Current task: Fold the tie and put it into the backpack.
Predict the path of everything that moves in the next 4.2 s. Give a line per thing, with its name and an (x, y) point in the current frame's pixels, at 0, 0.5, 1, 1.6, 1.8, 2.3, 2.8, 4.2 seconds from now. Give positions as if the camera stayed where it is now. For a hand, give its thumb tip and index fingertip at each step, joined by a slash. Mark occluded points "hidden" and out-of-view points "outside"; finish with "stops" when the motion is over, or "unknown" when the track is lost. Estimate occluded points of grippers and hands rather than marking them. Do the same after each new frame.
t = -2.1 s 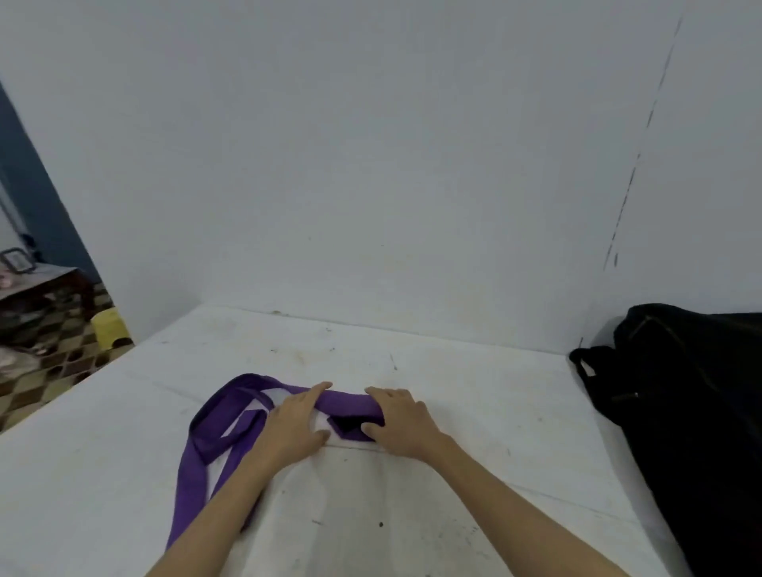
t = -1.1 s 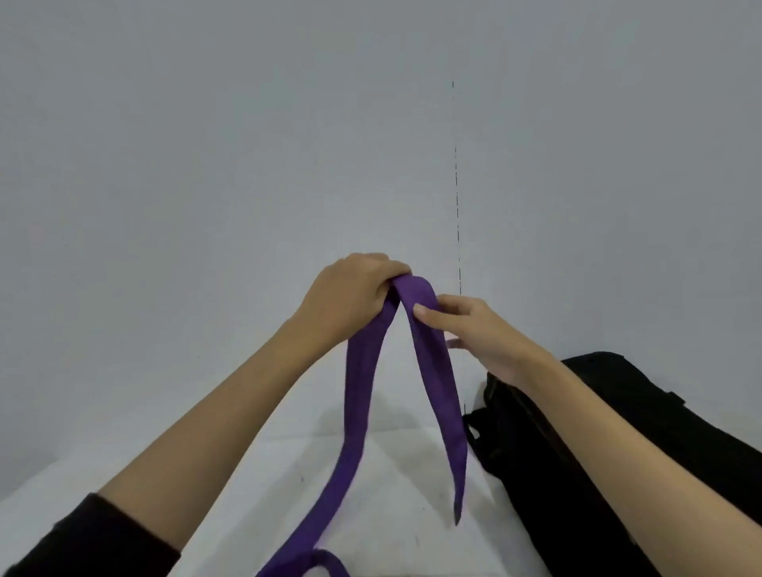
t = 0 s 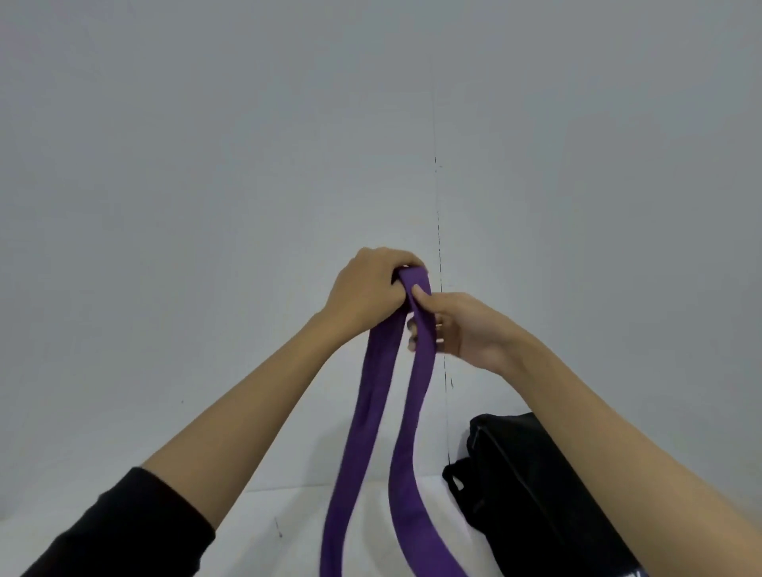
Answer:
purple necktie: (387, 327) (413, 263) (393, 317) (378, 336) (380, 318) (412, 330) (400, 365) (385, 375)
left hand: (396, 280)/(425, 272) (365, 370)/(378, 378) (365, 293)/(391, 292) (398, 301)/(410, 298) (390, 328)/(400, 338) (388, 268)/(410, 281) (410, 270)/(430, 278) (366, 281)/(382, 294)
right hand: (407, 291)/(401, 318) (450, 239)/(428, 242) (411, 298)/(412, 329) (417, 283)/(415, 291) (429, 269)/(422, 270) (408, 295)/(411, 297) (404, 303)/(406, 306) (379, 357)/(381, 365)

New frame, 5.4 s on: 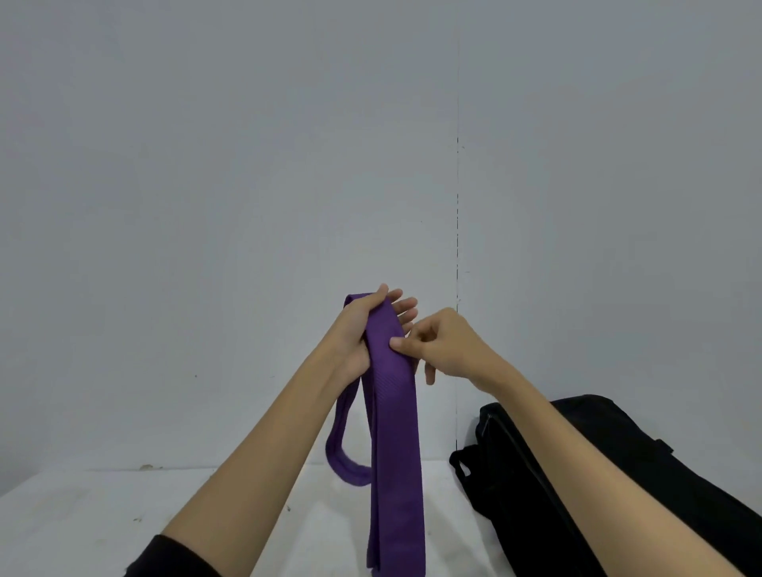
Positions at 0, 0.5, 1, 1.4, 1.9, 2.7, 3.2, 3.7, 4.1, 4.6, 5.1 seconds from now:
purple necktie: (391, 393) (392, 402) (389, 397) (416, 409) (441, 425) (410, 359) (415, 317) (429, 408) (423, 415) (395, 400) (427, 417)
left hand: (390, 287)/(404, 297) (393, 272)/(416, 288) (373, 275)/(399, 280) (380, 298)/(390, 304) (367, 337)/(352, 367) (378, 484)/(383, 479) (334, 459)/(334, 461) (438, 344)/(438, 336) (445, 341)/(430, 358) (410, 309)/(416, 317) (410, 306)/(412, 326)
right hand: (388, 340)/(405, 362) (384, 281)/(400, 302) (413, 289)/(418, 324) (397, 320)/(390, 349) (409, 313)/(409, 332) (437, 280)/(448, 293) (450, 253)/(459, 268) (421, 268)/(437, 294) (433, 281)/(463, 306) (430, 303)/(426, 329) (424, 305)/(407, 328)

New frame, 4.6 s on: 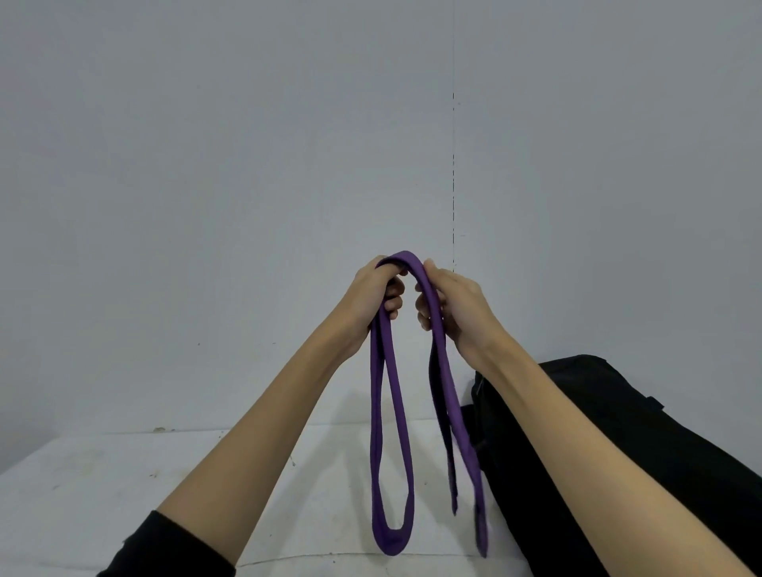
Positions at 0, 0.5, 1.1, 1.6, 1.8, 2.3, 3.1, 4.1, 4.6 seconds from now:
purple necktie: (387, 357) (417, 372) (421, 373) (427, 399) (413, 407) (399, 397) (395, 387) (413, 391) (429, 362)
left hand: (400, 269)/(406, 276) (400, 266)/(402, 285) (412, 260)/(438, 272) (414, 275)/(430, 294) (412, 275)/(431, 297) (402, 270)/(429, 284) (383, 271)/(398, 258) (416, 278)/(438, 275) (458, 359)/(466, 376)
right hand: (420, 262)/(416, 289) (414, 264)/(397, 287) (414, 252)/(401, 272) (411, 271)/(404, 270) (410, 272)/(399, 286) (397, 262)/(394, 270) (392, 278)/(395, 290) (401, 244)/(396, 253) (414, 218)/(417, 231)

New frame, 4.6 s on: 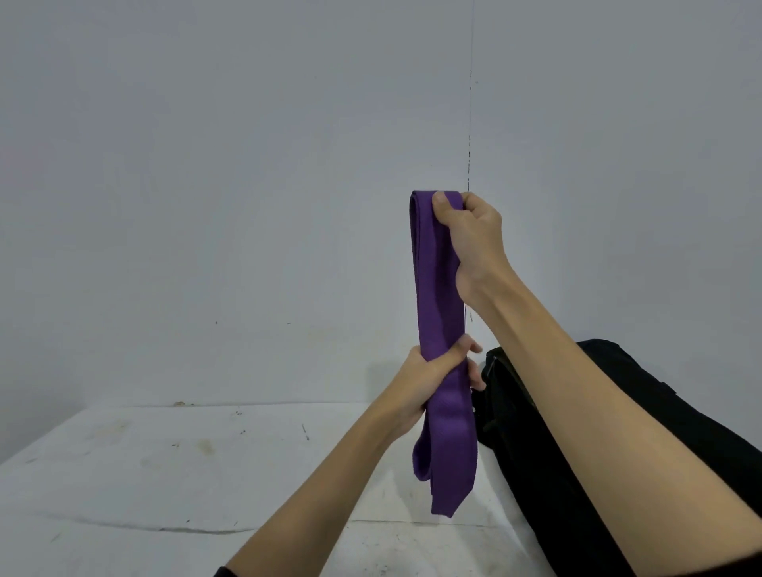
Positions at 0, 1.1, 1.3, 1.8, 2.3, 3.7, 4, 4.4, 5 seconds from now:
purple necktie: (443, 339) (440, 335) (429, 370) (387, 412) (422, 405) (419, 392) (428, 393) (426, 384) (420, 382)
left hand: (472, 337)/(479, 354) (438, 346)/(449, 341) (428, 346)/(441, 344) (395, 327)/(410, 332) (429, 362)/(432, 355) (426, 331)/(422, 323) (429, 331)/(429, 323) (428, 324)/(430, 317) (424, 310)/(437, 321)
right hand: (431, 197)/(434, 210) (452, 190)/(454, 204) (457, 206)/(457, 218) (415, 369)/(396, 332) (430, 323)/(413, 317) (431, 332)/(416, 349) (420, 355)/(417, 340) (413, 364)/(416, 345) (406, 368)/(406, 351)

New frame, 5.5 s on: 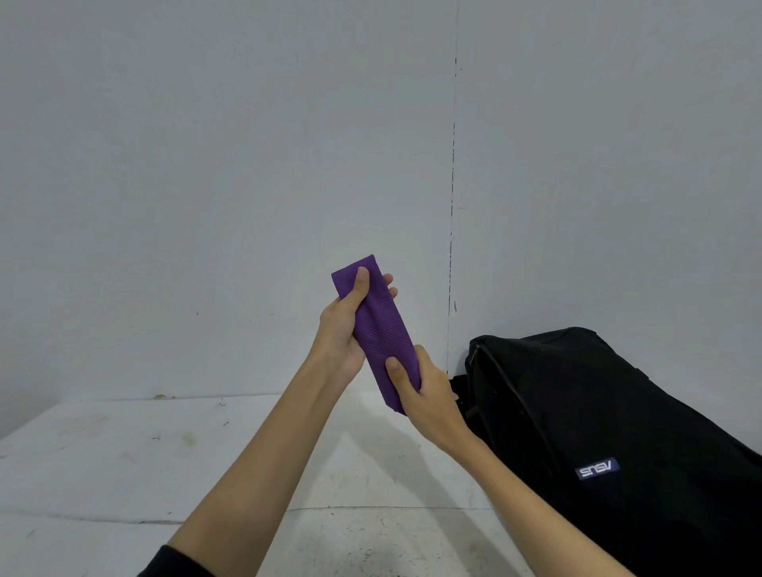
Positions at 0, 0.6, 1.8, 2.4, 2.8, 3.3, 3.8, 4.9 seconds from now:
purple necktie: (379, 333) (376, 341) (430, 413) (493, 417) (511, 395) (499, 400) (491, 397) (306, 473)
black ASUS backpack: (601, 452) (601, 452) (601, 452) (579, 412) (598, 387) (626, 411) (630, 417) (577, 454)
left hand: (369, 269)/(387, 280) (371, 272)/(384, 279) (431, 373)/(438, 385) (498, 380)/(503, 397) (505, 373)/(512, 374) (486, 383)/(484, 375) (492, 396)/(479, 409) (412, 409)/(403, 411)
right hand: (389, 357)/(393, 367) (387, 343)/(380, 348) (513, 401)/(541, 382) (535, 374)/(539, 371) (526, 374)/(498, 374) (527, 380)/(496, 384) (498, 380)/(504, 352) (454, 381)/(468, 385)

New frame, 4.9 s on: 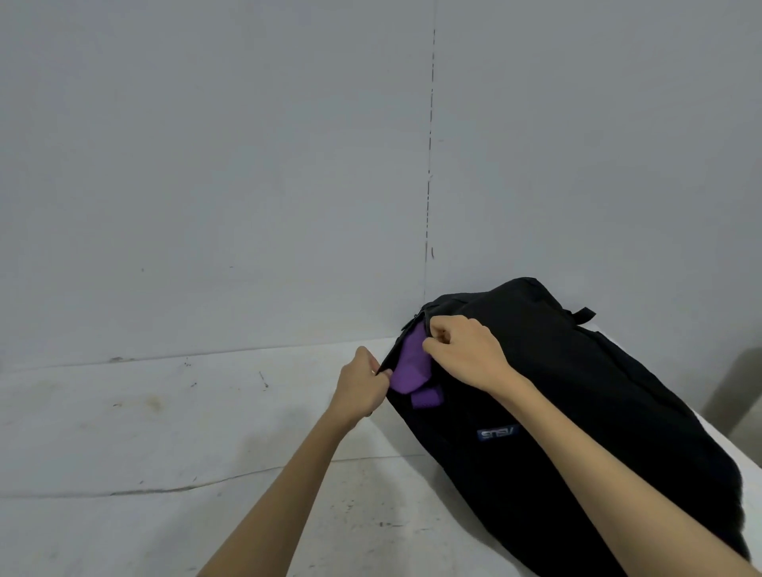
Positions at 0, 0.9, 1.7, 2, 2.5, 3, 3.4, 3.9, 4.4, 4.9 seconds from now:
black ASUS backpack: (560, 422) (405, 481) (399, 405) (396, 410) (391, 450) (401, 500) (413, 542) (438, 542) (440, 567) (437, 573)
left hand: (386, 368)/(376, 371) (267, 426)/(251, 430) (296, 362)/(309, 357) (290, 352)/(303, 353) (273, 394)/(290, 387) (240, 544)/(265, 530) outside outside outside outside
right hand: (431, 340)/(446, 346) (264, 401)/(297, 414) (323, 340)/(313, 349) (323, 331)/(316, 337) (305, 372)/(292, 379) (287, 419)/(274, 426) (288, 435)/(282, 431) (348, 525)/(320, 479) (527, 565)/(517, 538) outside/(524, 558)

